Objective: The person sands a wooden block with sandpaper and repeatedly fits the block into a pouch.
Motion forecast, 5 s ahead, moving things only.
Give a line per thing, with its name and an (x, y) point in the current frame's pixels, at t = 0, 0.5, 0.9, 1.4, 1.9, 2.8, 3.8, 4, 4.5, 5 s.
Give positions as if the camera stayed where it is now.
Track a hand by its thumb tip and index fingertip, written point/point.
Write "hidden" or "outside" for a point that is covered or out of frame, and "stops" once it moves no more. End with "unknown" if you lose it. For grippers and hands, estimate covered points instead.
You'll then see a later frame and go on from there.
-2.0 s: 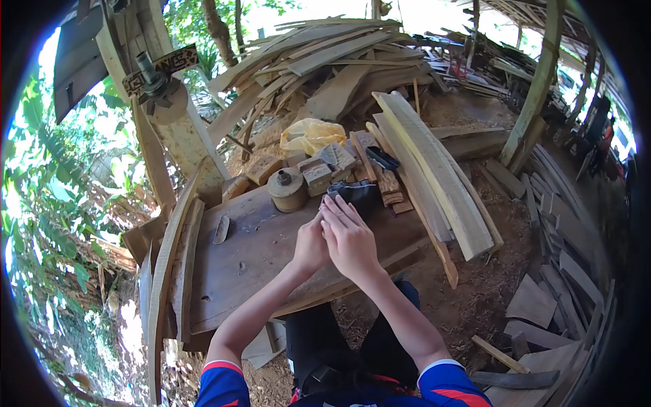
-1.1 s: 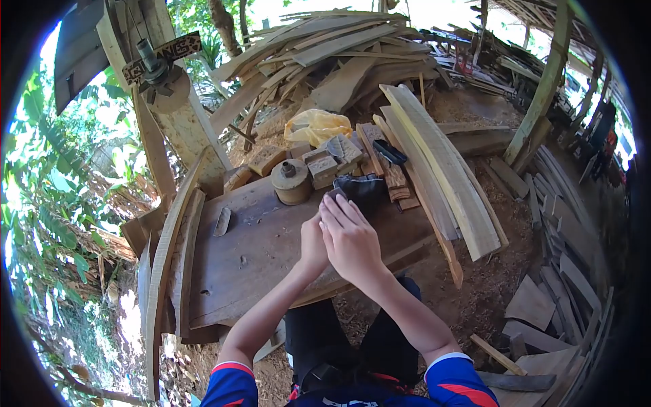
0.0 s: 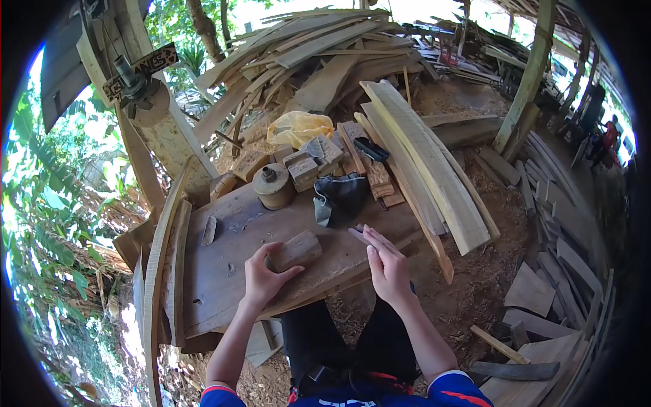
small wooden block: (295, 251) (318, 252) (322, 257) (325, 272) (334, 270) (320, 264) (293, 256) (281, 262) (290, 252) (288, 254)
folded purple sandpaper: (360, 236) (339, 240) (332, 233) (326, 234) (332, 235) (327, 236) (308, 230) (290, 239) stops
left hand: (298, 268)/(279, 245) (328, 268)/(311, 235) (339, 277)/(317, 241) (340, 281)/(322, 251) (346, 283)/(327, 255) (332, 275)/(309, 246) (308, 264)/(278, 232) (289, 273)/(269, 254) stops
right hand: (372, 247)/(365, 231) (345, 247)/(338, 234) (341, 255)/(333, 238) (337, 258)/(330, 238) (344, 250)/(337, 235) (333, 261)/(328, 243) (310, 258)/(304, 238) (287, 269)/(279, 254) (282, 272)/(275, 256) (281, 269)/(275, 258)

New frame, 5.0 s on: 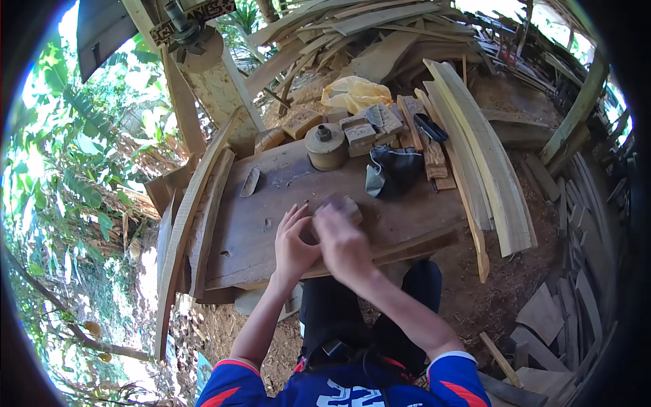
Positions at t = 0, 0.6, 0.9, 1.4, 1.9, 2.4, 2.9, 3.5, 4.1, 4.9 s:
small wooden block: (332, 219) (334, 219) (328, 223) (334, 221) (323, 224) (327, 225) (331, 218) (323, 211) (306, 234) (301, 235)
folded purple sandpaper: (334, 205) (323, 217) (344, 208) (451, 164) stops
dark grey cloth pouch: (394, 170) (394, 170) (394, 170) (391, 169) (334, 214) (346, 196) (355, 227) (325, 214) (337, 197) (329, 206)
left hand: (328, 236)/(311, 216) (328, 238)/(312, 218) (332, 241)/(311, 220) (334, 241)/(311, 221) (324, 239)/(311, 214) (325, 239)/(309, 219) (319, 234)/(311, 220) (313, 237)/(301, 220) (316, 235)/(271, 204) (321, 238)/(277, 205)
right hand: (323, 233)/(319, 220) (326, 243)/(322, 229) (345, 233)/(336, 221) (385, 191)/(386, 164) (317, 245)/(314, 228) (331, 222)/(333, 194) (353, 256)/(346, 228) (307, 240)/(304, 219) (307, 217)/(311, 201) (306, 227)/(306, 214)

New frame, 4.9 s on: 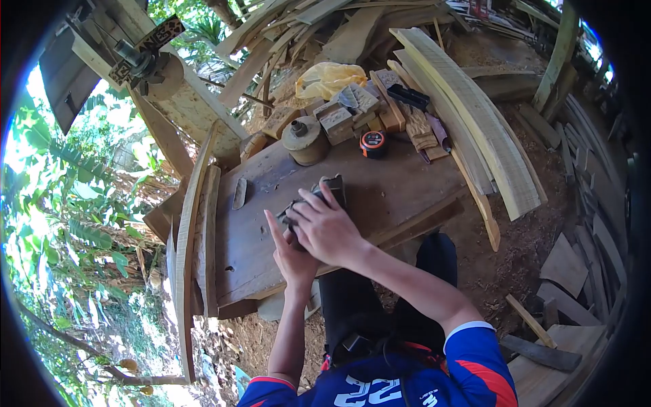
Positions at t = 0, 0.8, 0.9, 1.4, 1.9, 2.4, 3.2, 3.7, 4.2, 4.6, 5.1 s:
small wooden block: (295, 237) (312, 209) (315, 206) (327, 186) (331, 182) (335, 179) (324, 210) (352, 214) (347, 209) (349, 192) hidden
dark grey cloth pouch: (317, 201) (384, 167) (366, 157) (336, 154) (351, 156) (348, 161) (331, 186) (334, 187) (333, 185) (360, 175) (317, 201)
left hand: (317, 235)/(265, 213) (356, 192)/(350, 179) (352, 188)/(348, 176) (343, 184)/(338, 177) (343, 184)/(339, 178) (343, 183)/(336, 175) (333, 216)/(318, 191) (357, 225)/(344, 200) (355, 219)/(338, 199) (360, 204)/(345, 188) (342, 209)/(332, 204)
right hand: (297, 228)/(296, 215) (342, 176)/(337, 155) (339, 177)/(334, 155) (340, 178)/(332, 158) (336, 182)/(330, 158) (357, 190)/(348, 171) (323, 189)/(325, 185) (347, 180)/(342, 182) (354, 182)/(348, 191) (386, 166)/(370, 173) (340, 193)/(332, 183)

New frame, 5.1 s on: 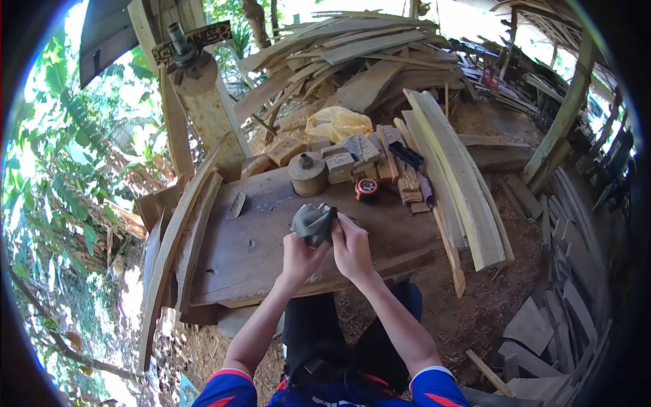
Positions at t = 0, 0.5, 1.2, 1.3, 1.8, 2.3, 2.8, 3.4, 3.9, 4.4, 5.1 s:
small wooden block: hidden hidden hidden hidden (311, 243) (302, 236) (299, 236) (294, 243) (301, 235) (301, 237) (297, 239)
folded purple sandpaper: (425, 188) (425, 188) (425, 188) (425, 188) (425, 188) (422, 185) (362, 185) (303, 220) (294, 227) (302, 226) (310, 212)
dark grey cloth pouch: (315, 224) (303, 231) (317, 232) (315, 229) (332, 212) (338, 211) stops
left hand: (330, 238)/(323, 232) (328, 242)/(319, 227) (330, 243)/(323, 226) (331, 245)/(322, 229) (300, 260)/(315, 232) (296, 260)/(291, 225) (300, 260)/(274, 222) (299, 260)/(261, 221) stops
right hand: (333, 223)/(327, 214) (330, 224)/(322, 215) (318, 227)/(314, 220) (325, 220)/(319, 217) (341, 204)/(343, 195) (417, 186)/(427, 173) (366, 200)/(365, 193) (306, 245)/(296, 229) (302, 251)/(294, 232) (299, 253)/(294, 233) (310, 238)/(307, 218)

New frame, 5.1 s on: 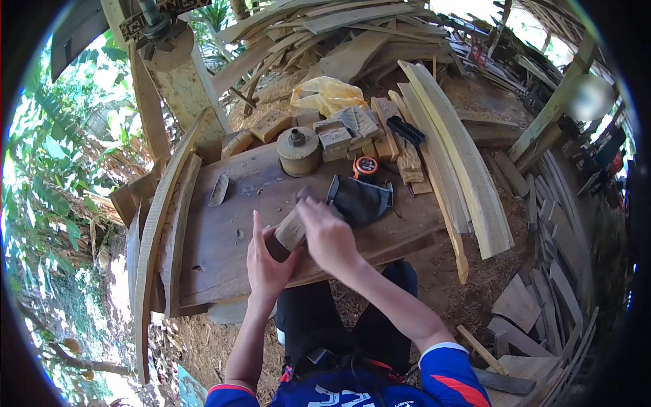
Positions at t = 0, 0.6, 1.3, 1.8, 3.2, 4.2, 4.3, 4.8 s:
small wooden block: (292, 228) (290, 228) (296, 229) (306, 228) (300, 210) (303, 218) (312, 219) (318, 223)
folded purple sandpaper: (304, 195) (304, 192) (311, 207) (304, 223) (288, 203) (317, 173) (342, 168) (346, 176)
left hand: (295, 249)/(252, 212) (296, 248)/(251, 212) (298, 250)/(254, 210) (302, 253)/(285, 227) (295, 233)/(285, 219) (298, 236)/(288, 216) (298, 240)/(293, 217) (312, 246)/(306, 220)
right hand: (308, 227)/(302, 204) (303, 220)/(297, 205) (313, 231)/(309, 211) (307, 247)/(300, 228) (290, 232)/(285, 217) (323, 193)/(319, 170) (338, 179)/(347, 144) (412, 144)/(415, 135)

